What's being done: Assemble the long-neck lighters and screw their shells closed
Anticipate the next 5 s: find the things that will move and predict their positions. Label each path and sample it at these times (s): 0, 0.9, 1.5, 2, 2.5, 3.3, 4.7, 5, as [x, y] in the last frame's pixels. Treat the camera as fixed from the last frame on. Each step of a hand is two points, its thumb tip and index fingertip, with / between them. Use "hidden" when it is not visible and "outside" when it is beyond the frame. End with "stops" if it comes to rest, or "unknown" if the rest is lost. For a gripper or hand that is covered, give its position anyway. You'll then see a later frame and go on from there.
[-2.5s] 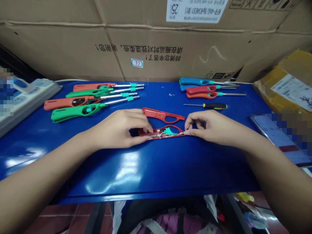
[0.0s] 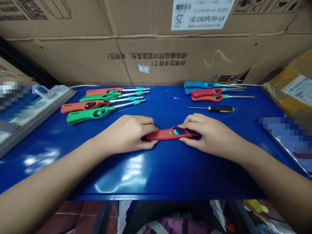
red long-neck lighter: [172, 136] [173, 130] [176, 126] [172, 131] [176, 126] [177, 122] [168, 121] [167, 122]
left hand: [155, 140]/[156, 133] [158, 134]/[154, 133] [164, 119]/[161, 137] [165, 139]/[172, 130] [161, 132]/[166, 127] [159, 129]/[165, 118] [160, 125]/[161, 119] [159, 125]/[159, 119]
right hand: [183, 138]/[178, 130] [184, 134]/[182, 126] [184, 134]/[176, 116] [181, 134]/[172, 125] [185, 130]/[180, 127] [188, 125]/[185, 114] [188, 126]/[185, 126] [186, 127]/[185, 128]

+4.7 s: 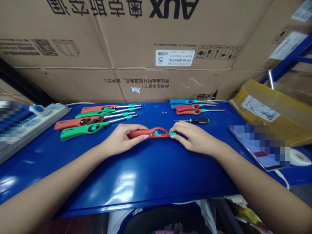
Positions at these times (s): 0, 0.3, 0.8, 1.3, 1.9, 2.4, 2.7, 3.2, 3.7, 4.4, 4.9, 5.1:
red long-neck lighter: [156, 133] [155, 134] [156, 135] [156, 135] [156, 131] [157, 135] [159, 136] [161, 139] [161, 141] [165, 142] stops
black and yellow screwdriver: [196, 120] [196, 120] [196, 120] [196, 120] [196, 120] [196, 120] [196, 120] [196, 120] [196, 120] [196, 120] [191, 121] [188, 118]
left hand: [149, 137]/[150, 131] [148, 137]/[149, 132] [149, 139]/[151, 133] [151, 139]/[152, 134] [149, 135]/[151, 122] [151, 141]/[151, 132] [153, 142]/[153, 134] [149, 143]/[152, 135] [151, 145]/[152, 138] [153, 146]/[153, 135] [148, 145]/[151, 138] [149, 145]/[153, 138]
right hand: [172, 137]/[170, 136] [172, 137]/[171, 139] [171, 138]/[170, 140] [171, 138]/[171, 141] [171, 132]/[171, 132] [173, 135]/[171, 134] [174, 135]/[172, 134] [178, 138]/[174, 136] [165, 146]/[161, 138] [188, 120]/[187, 116] [196, 124]/[193, 120] [188, 122]/[187, 119]

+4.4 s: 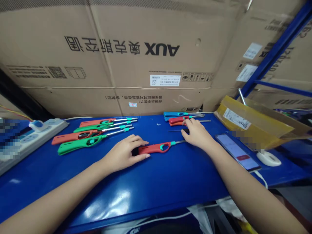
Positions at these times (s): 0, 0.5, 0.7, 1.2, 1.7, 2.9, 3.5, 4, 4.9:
black and yellow screwdriver: [184, 131] [182, 129] [179, 126] [177, 126] [181, 121] [166, 132] [169, 131] [169, 130] [169, 133]
left hand: [150, 153]/[150, 143] [145, 153]/[148, 146] [146, 152]/[149, 145] [146, 152]/[150, 145] [149, 155]/[153, 146] [151, 143]/[153, 148] [151, 144]/[153, 148] [149, 143]/[151, 147] [150, 151]/[154, 151]
right hand: [180, 128]/[179, 125] [187, 132]/[184, 128] [180, 129]/[179, 127] [175, 129]/[174, 126] [178, 120]/[178, 120] [174, 125]/[175, 128] [178, 122]/[179, 126] [179, 123]/[179, 125] [175, 122]/[177, 130]

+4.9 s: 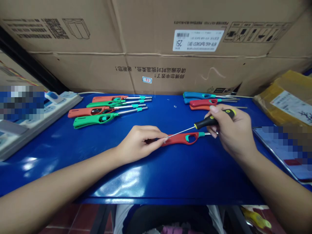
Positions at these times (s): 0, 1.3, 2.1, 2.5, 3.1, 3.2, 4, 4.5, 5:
black and yellow screwdriver: [205, 123] [190, 125] [195, 125] [190, 122] [188, 124] [186, 125] [188, 126] [186, 119] [194, 122]
left hand: [166, 140]/[171, 141] [170, 153]/[172, 140] [171, 153]/[173, 141] [172, 154]/[172, 141] [172, 156]/[173, 142] stops
right hand: [208, 107]/[207, 118] [183, 118]/[188, 118] [183, 120]/[189, 121] [179, 119]/[184, 116] [179, 129]/[181, 106] [181, 128]/[180, 102] [188, 124]/[185, 105] [183, 125]/[180, 101] [178, 125]/[187, 115]

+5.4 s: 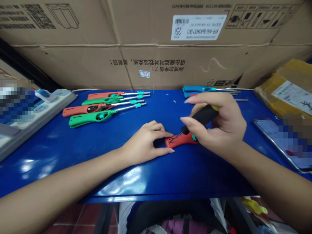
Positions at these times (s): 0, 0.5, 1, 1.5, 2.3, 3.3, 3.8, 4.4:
red long-neck lighter: [186, 139] [187, 139] [185, 139] [178, 142] [186, 138] stops
black and yellow screwdriver: [198, 118] [191, 115] [195, 116] [200, 123] [196, 115] [193, 121] [192, 124] [189, 122]
right hand: [184, 122]/[187, 101] [189, 119]/[181, 87] [185, 121]/[181, 93] [184, 129]/[180, 105] [192, 119]/[182, 92] [193, 124]/[181, 95] [190, 129]/[178, 103] [194, 124]/[176, 95]

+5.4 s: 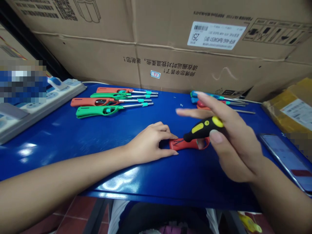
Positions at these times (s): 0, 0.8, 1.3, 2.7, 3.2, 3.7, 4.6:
red long-neck lighter: [192, 144] [193, 143] [191, 143] [197, 143] [244, 129] [240, 114] [235, 115]
black and yellow screwdriver: [199, 130] [204, 128] [198, 123] [211, 118] [200, 141] [201, 130] [203, 119]
left hand: [179, 155]/[178, 142] [179, 154]/[180, 140] [179, 154]/[178, 141] [175, 149]/[175, 141] [191, 132]/[187, 141] [210, 119]/[207, 115] [132, 106]/[130, 104]
right hand: [205, 135]/[193, 101] [196, 129]/[190, 103] [198, 129]/[192, 97] [208, 123]/[205, 98] [195, 119]/[185, 113] unknown

